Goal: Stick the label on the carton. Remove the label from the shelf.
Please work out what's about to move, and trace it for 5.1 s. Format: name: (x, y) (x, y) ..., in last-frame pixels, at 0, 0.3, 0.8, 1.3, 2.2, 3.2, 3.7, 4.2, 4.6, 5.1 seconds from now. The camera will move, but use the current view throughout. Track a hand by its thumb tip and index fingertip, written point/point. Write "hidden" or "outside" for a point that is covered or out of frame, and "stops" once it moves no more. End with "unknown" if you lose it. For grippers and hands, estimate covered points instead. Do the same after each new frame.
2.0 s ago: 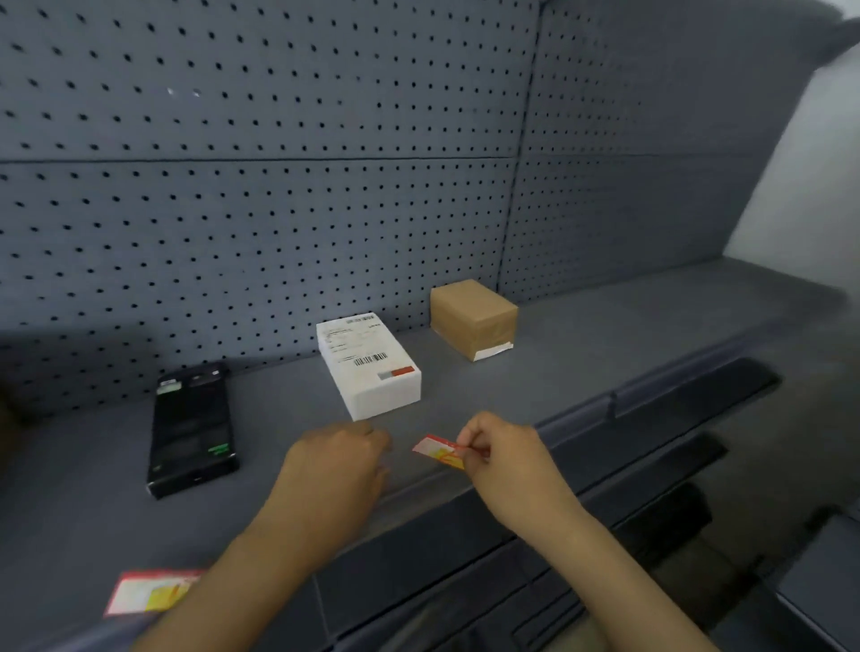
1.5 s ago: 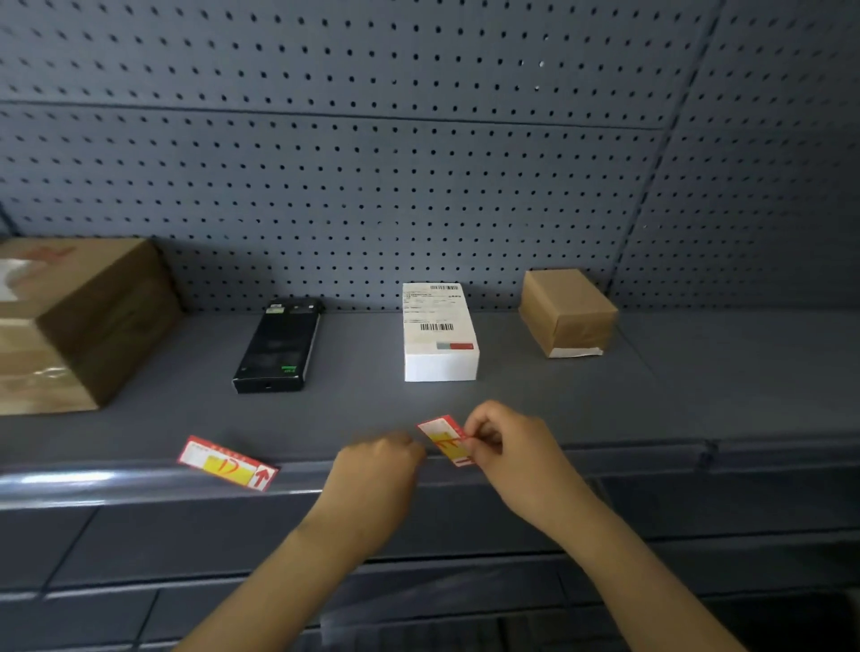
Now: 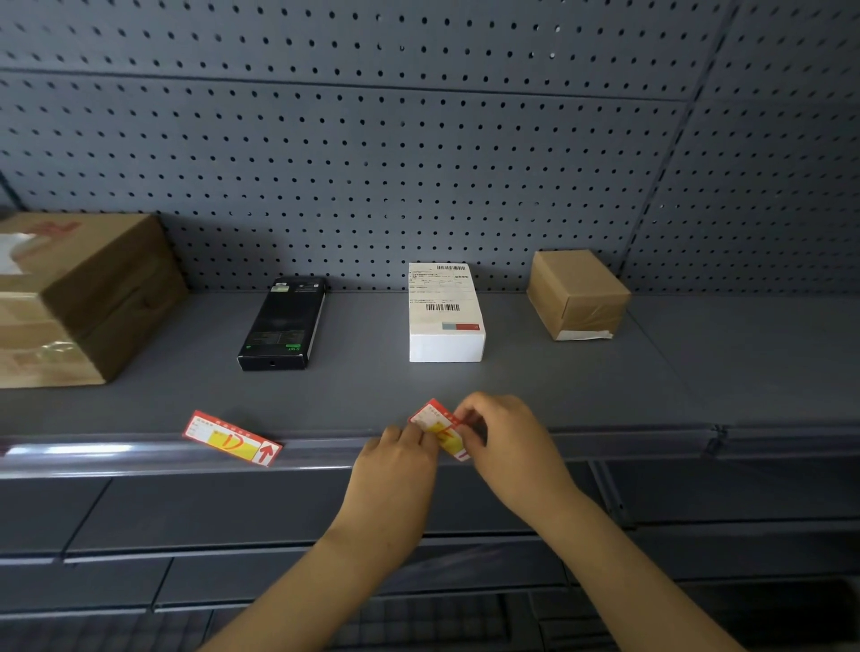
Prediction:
left hand: (412, 464)/(437, 424) (369, 515)/(387, 484) outside outside outside outside outside outside outside outside
right hand: (449, 425)/(453, 417) (443, 420)/(434, 402) (15, 517)/(8, 491) outside outside outside outside outside outside outside

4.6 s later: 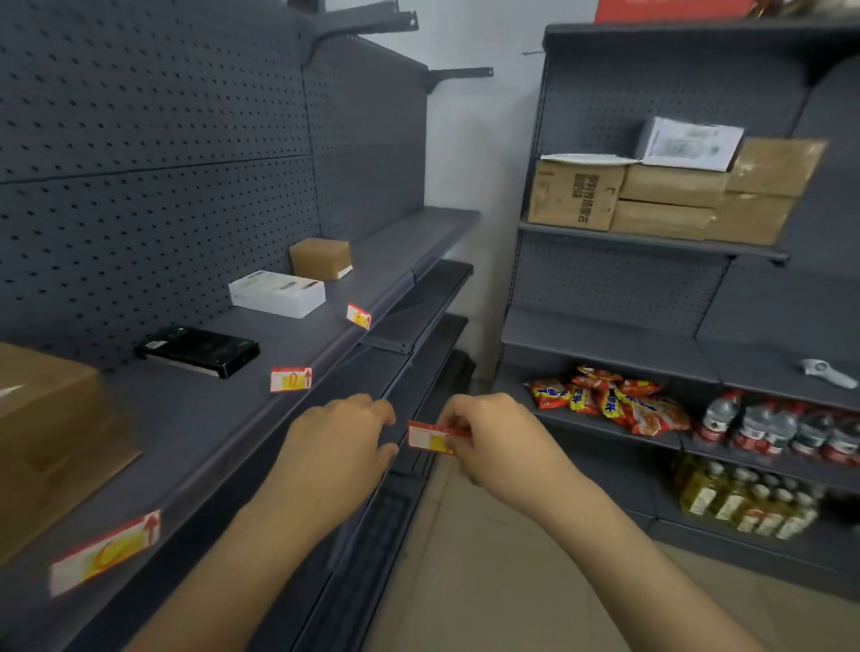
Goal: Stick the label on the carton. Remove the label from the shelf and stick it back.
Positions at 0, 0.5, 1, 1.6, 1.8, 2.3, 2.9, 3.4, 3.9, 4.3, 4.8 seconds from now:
red and yellow label marked F: (434, 438) (490, 314) (473, 278) (433, 258) (422, 256) (412, 254) (404, 259) (409, 269) (412, 270) (409, 277) (409, 279)
left hand: (406, 432)/(404, 404) (468, 317)/(465, 306) (445, 285)/(435, 280) (403, 278)/(399, 278) (398, 286)/(398, 287) (415, 308)/(413, 294) (411, 308)/(409, 297) (400, 285)/(398, 277) (398, 275)/(401, 272) (400, 291)/(401, 284) (415, 313)/(414, 297)
right hand: (448, 433)/(439, 425) (497, 322)/(489, 321) (477, 285)/(470, 288) (431, 263)/(428, 266) (418, 262)/(416, 263) (406, 261)/(406, 260) (401, 265)/(398, 264) (407, 276)/(398, 266) (411, 280)/(408, 275) (409, 280)/(409, 279) (411, 286)/(410, 283)

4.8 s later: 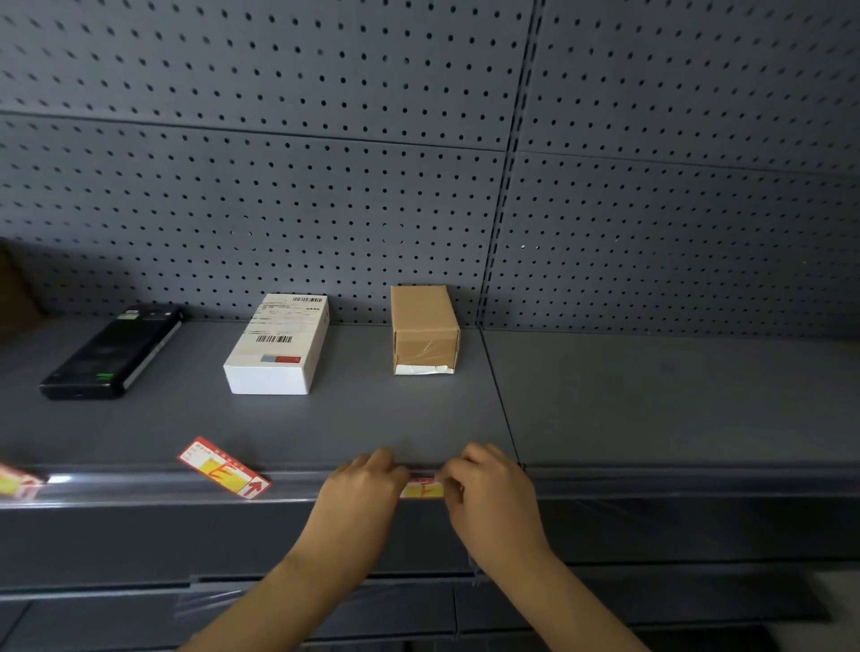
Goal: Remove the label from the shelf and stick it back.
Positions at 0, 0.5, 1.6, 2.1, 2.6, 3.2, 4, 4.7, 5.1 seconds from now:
red and yellow label marked E: (224, 468) (224, 468) (231, 483) (243, 492) (248, 490) (247, 491) (262, 490) stops
left hand: (356, 560)/(386, 530) (375, 511)/(409, 485) (162, 484)/(194, 474) (162, 537)/(196, 511) (165, 544)/(195, 513) (168, 515)/(208, 489) outside outside outside
right hand: (448, 497)/(440, 492) (460, 531)/(444, 520) (252, 499)/(247, 492) (271, 511)/(256, 496) (281, 525)/(255, 491) (261, 496)/(252, 477) (99, 522)/(71, 502) (32, 503)/(2, 492) (33, 503)/(12, 493)

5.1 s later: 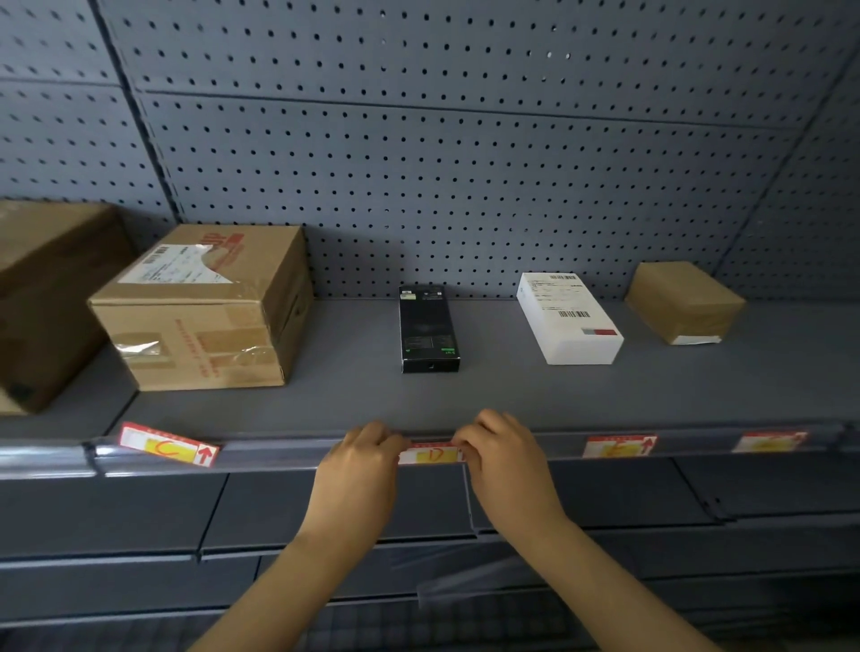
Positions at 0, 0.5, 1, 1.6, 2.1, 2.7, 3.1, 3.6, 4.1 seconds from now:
red and yellow label marked C: (169, 445) (169, 445) (169, 445) (192, 455) (208, 462) (204, 459) (229, 459) stops
left hand: (378, 491)/(402, 466) (369, 508)/(402, 464) (321, 518)/(340, 490) (103, 454)/(124, 433) (112, 502)/(128, 481) (98, 510)/(146, 469) outside/(36, 494) outside outside
right hand: (467, 460)/(456, 451) (465, 503)/(445, 475) (376, 530)/(354, 513) (187, 465)/(178, 459) (209, 463)/(193, 455) (220, 487)/(196, 465) (97, 511)/(61, 494) outside outside

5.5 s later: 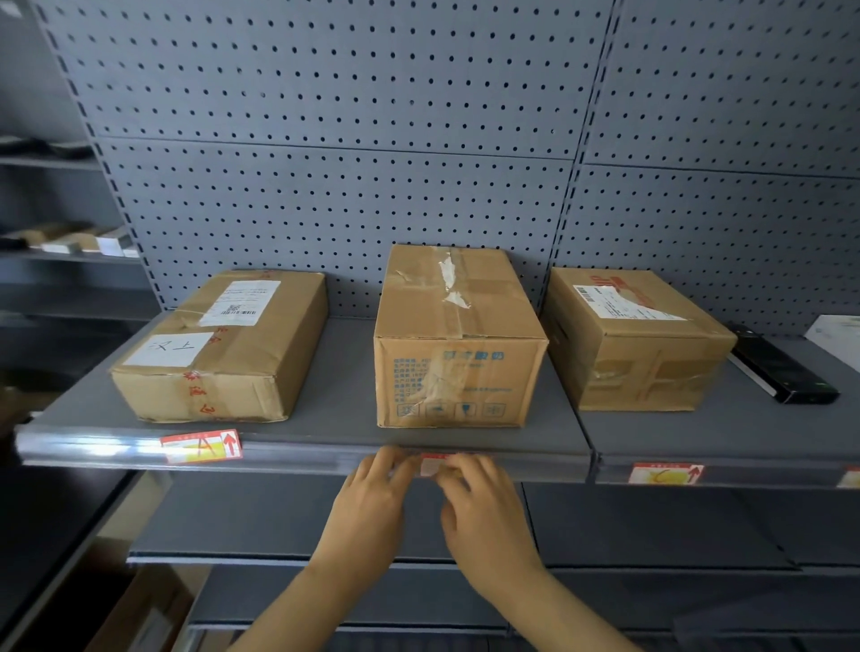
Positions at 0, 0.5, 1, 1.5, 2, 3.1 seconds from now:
red and yellow label marked B: (433, 464) (459, 467) stops
red and yellow label marked A: (202, 446) (211, 447) (198, 450) (199, 455) (197, 458) (158, 464)
left hand: (387, 519)/(418, 474) (201, 490)/(215, 454) (150, 473)/(151, 457) (149, 475)/(143, 464) (141, 474)/(148, 459) (104, 474)/(129, 451)
right hand: (448, 515)/(430, 485) (278, 478)/(261, 466) (213, 445)/(210, 441) (226, 464)/(215, 453) (223, 468)/(213, 459) (207, 448)/(203, 445)

